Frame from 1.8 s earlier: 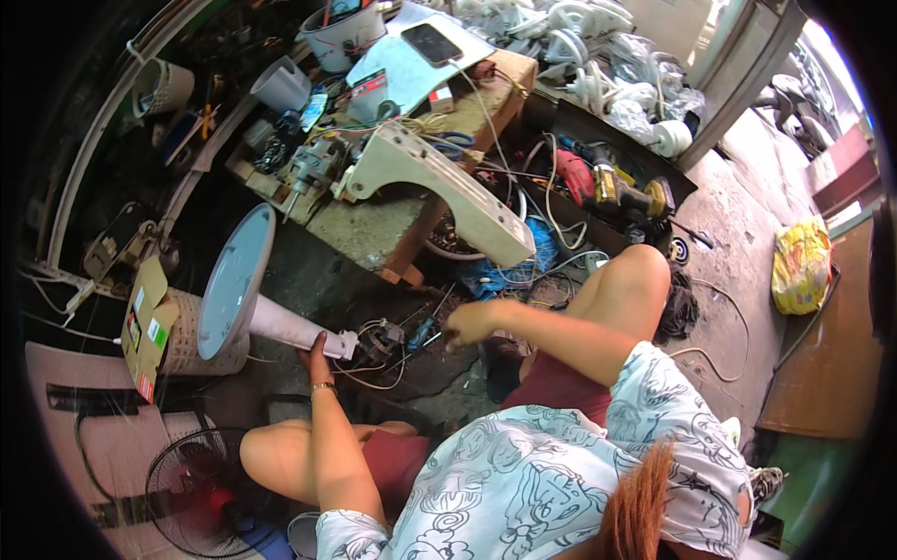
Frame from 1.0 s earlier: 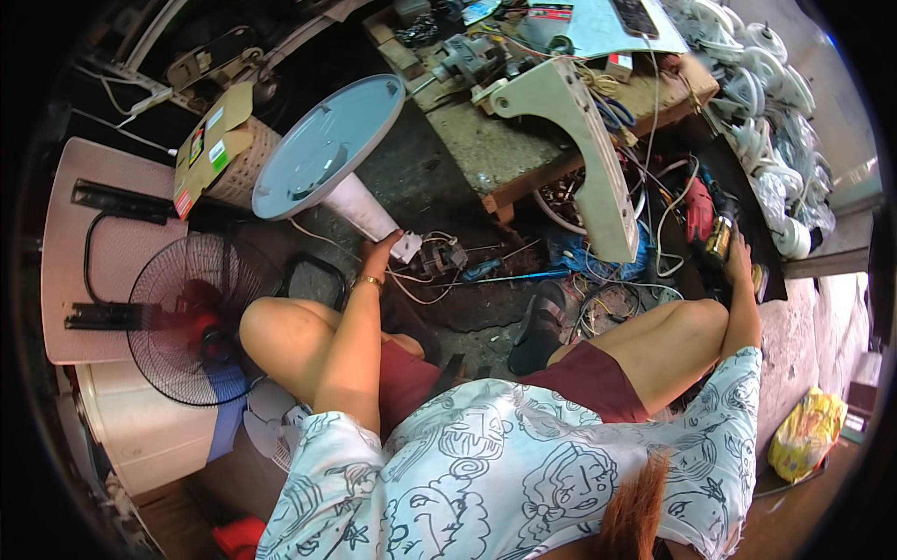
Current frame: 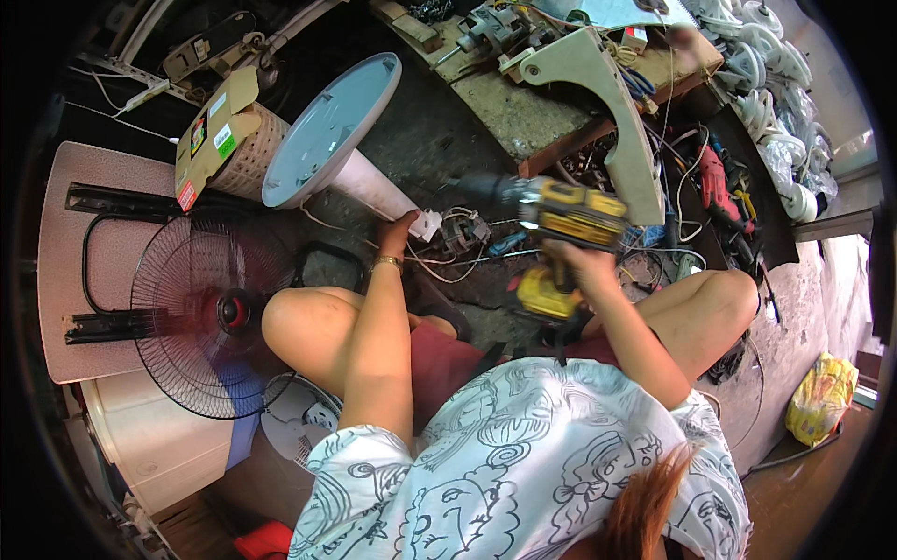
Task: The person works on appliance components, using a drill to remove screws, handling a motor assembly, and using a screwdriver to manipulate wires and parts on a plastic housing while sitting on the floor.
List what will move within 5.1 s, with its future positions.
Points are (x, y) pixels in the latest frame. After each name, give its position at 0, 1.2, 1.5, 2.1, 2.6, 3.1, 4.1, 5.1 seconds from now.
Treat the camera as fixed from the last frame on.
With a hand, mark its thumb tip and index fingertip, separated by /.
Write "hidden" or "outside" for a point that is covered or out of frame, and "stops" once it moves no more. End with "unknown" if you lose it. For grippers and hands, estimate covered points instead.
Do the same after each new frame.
white fan stand with round blue-grey base: (348, 165) (362, 165) (365, 164) (362, 163) (352, 158) (337, 165) (346, 162) (371, 182)
yellow and black cordless drill: (561, 235) (491, 259) (489, 259) (495, 260) (502, 260) (505, 259) (604, 216) (607, 214)
left hand: (416, 212)/(405, 205) (423, 212)/(414, 205) (424, 213)/(417, 208) (426, 215)/(425, 210) (425, 220)/(417, 214) (422, 222)/(411, 221) (420, 218)/(421, 219) (424, 234)/(424, 233)
right hand: (548, 245)/(552, 226) (482, 246)/(476, 245) (480, 244)/(475, 247) (488, 244)/(480, 247) (496, 247)/(490, 248) (498, 248)/(494, 246) (604, 217)/(608, 181) (431, 234)/(439, 230)

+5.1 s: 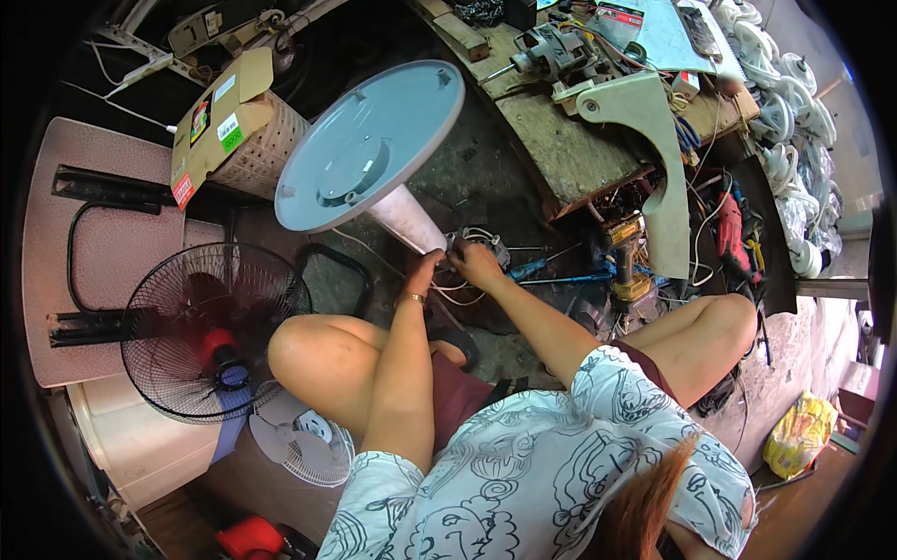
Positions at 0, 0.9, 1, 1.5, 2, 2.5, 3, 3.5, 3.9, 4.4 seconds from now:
white fan stand with round blue-grey base: (385, 189) (382, 151) (379, 152) (380, 144) (370, 143) (424, 171) (436, 191) (432, 192) (425, 187) (423, 181)
fan motor with white neck bracket: (479, 246) (479, 246) (479, 246) (475, 253) (472, 267) (515, 295) (534, 291) (562, 340) (530, 332) (537, 326)
short silver metal pin: hidden (543, 189) (575, 182) (585, 151) stops
left hand: (438, 251)/(437, 249) (442, 234)/(441, 236) (444, 232)/(442, 234) (445, 224)/(440, 228) (429, 216)/(431, 218) (414, 216)/(454, 224) (431, 210)/(462, 215) (409, 212)/(448, 217) (388, 177)/(423, 190) (383, 154)/(409, 163)
right hand: (447, 253)/(454, 248) (550, 194)/(567, 190) (570, 180)/(588, 178) (483, 275)/(471, 240) (493, 285)/(468, 249) (545, 317)/(498, 273) (554, 335)/(511, 264) (580, 377)/(545, 316) (545, 367)/(532, 307) (562, 360)/(541, 297)

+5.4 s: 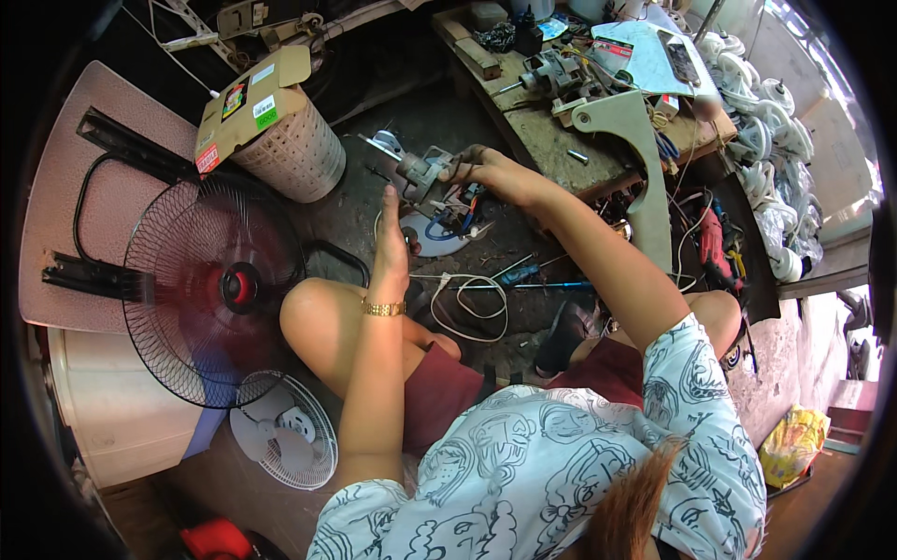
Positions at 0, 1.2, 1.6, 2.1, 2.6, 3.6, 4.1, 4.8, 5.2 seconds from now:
fan motor with white neck bracket: (437, 182) (425, 178) (409, 174) (402, 182) (412, 175) (431, 168) stops
blue-handled scissors: (666, 146) (666, 146) (666, 146) (666, 146) (666, 146) (728, 164) (714, 179) (695, 170) (703, 187)
left hand: (384, 191)/(416, 199) (369, 187)/(431, 165) (353, 189)/(421, 171) (347, 190)/(416, 174) (361, 181)/(426, 165) (379, 175)/(435, 170) stops
right hand: (442, 181)/(440, 176) (462, 199)/(472, 184) (531, 165)/(527, 170) (540, 302)/(542, 296) (672, 138)/(674, 132) (757, 188)/(752, 154) (740, 207)/(718, 192) (710, 187)/(688, 163) (781, 195)/(719, 153)

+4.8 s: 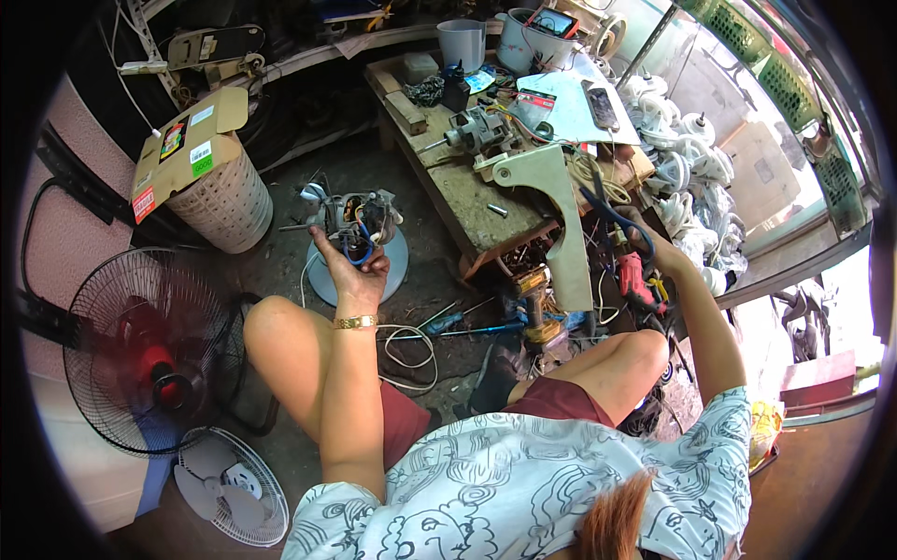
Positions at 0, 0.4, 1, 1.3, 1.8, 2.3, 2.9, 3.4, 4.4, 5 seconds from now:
fan motor with white neck bracket: (359, 221) (358, 222) (363, 228) (360, 233) (365, 231) (364, 234) (378, 234) (379, 237) (382, 236) (366, 241)
blue-handled scissors: (617, 218) (624, 234) (504, 316) (491, 323) (431, 338) (485, 302) (476, 290) (473, 292) (460, 273) (627, 176)
left hand: (309, 227)/(359, 227) (313, 226)/(364, 226) (310, 231)/(363, 234) (308, 234)/(361, 239) (309, 234)/(363, 237) (316, 231)/(365, 238) (331, 227)/(373, 234) (331, 227)/(375, 232) (361, 227)/(377, 230) (319, 236)/(363, 240)
right hand: (631, 233)/(610, 210) (701, 233)/(641, 200) (578, 306)/(490, 288) (591, 336)/(493, 281) (528, 341)/(431, 296) (494, 351)/(471, 295) (482, 332)/(470, 277) (480, 327)/(471, 279) (501, 284)/(479, 259) (618, 198)/(618, 166)

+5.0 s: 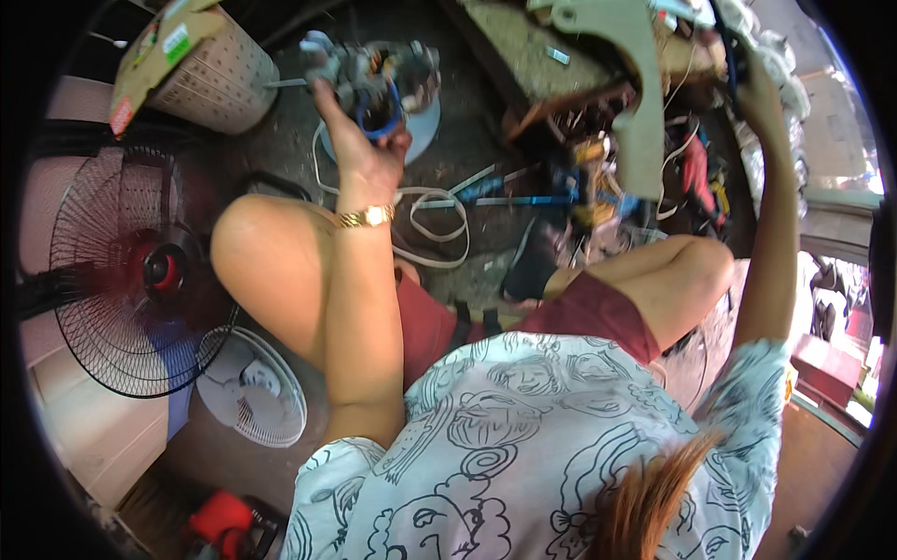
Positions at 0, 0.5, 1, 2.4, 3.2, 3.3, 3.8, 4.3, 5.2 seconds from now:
fan motor with white neck bracket: (378, 84) (317, 107) (287, 119) (316, 165) (497, 201) (496, 206) (486, 222) (474, 226) (462, 233)
blue-handled scissors: (729, 59) (668, 27) (681, 53) stops
left hand: (312, 84)/(376, 84) (258, 128)/(340, 94) (253, 142)/(327, 104) (249, 204)/(281, 139) (484, 242)/(481, 201) (479, 242)/(478, 204) (472, 212)/(488, 176) (468, 234)/(462, 220) (451, 237)/(461, 216)
right hand: (711, 81)/(714, 45) (678, 56)/(659, 11) (682, 14)/(673, 4) (434, 88)/(399, 97) (484, 193)/(477, 193) (483, 199)/(476, 197) (486, 245)/(473, 229) (479, 251)/(469, 224) (476, 251)/(473, 211)

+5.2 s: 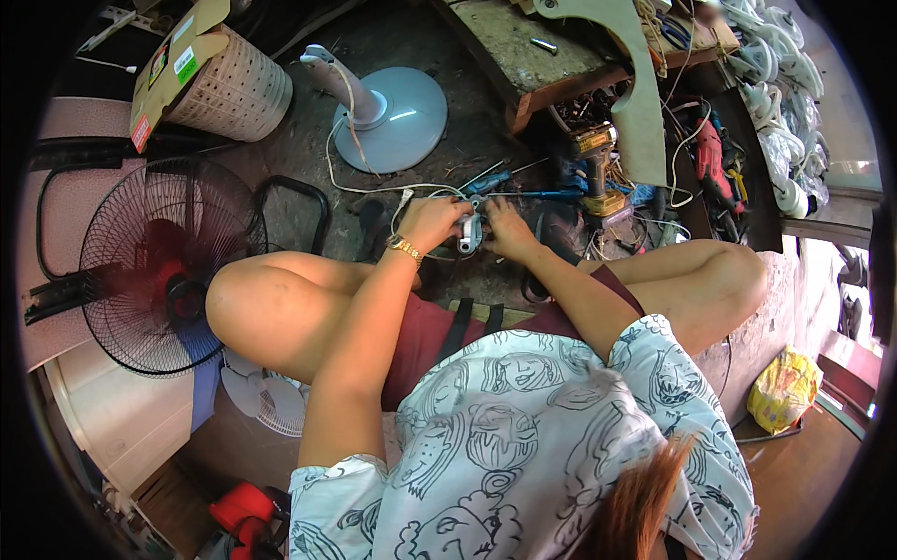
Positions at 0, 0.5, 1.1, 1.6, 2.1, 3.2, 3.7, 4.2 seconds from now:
fan motor with white neck bracket: (469, 228) (471, 233) (484, 229) (499, 238) (476, 233) (481, 230) (486, 222) (488, 231)
white power cord with plug: (418, 196) (418, 196) (435, 197) (422, 178) (426, 182) (419, 189) stops
left hand: (457, 232)/(467, 212) (434, 246)/(432, 232) (435, 209)/(434, 184) (396, 165)/(389, 158) (405, 182)/(401, 160) (460, 220)/(477, 200) (473, 215)/(487, 199) (478, 237)/(483, 205)
right hand: (486, 247)/(482, 207) (484, 243)/(466, 217) (505, 238)/(491, 221) (500, 249)/(510, 234) (480, 227)/(484, 234) (497, 229)/(503, 209) (483, 248)/(496, 222) (551, 196)/(551, 194)

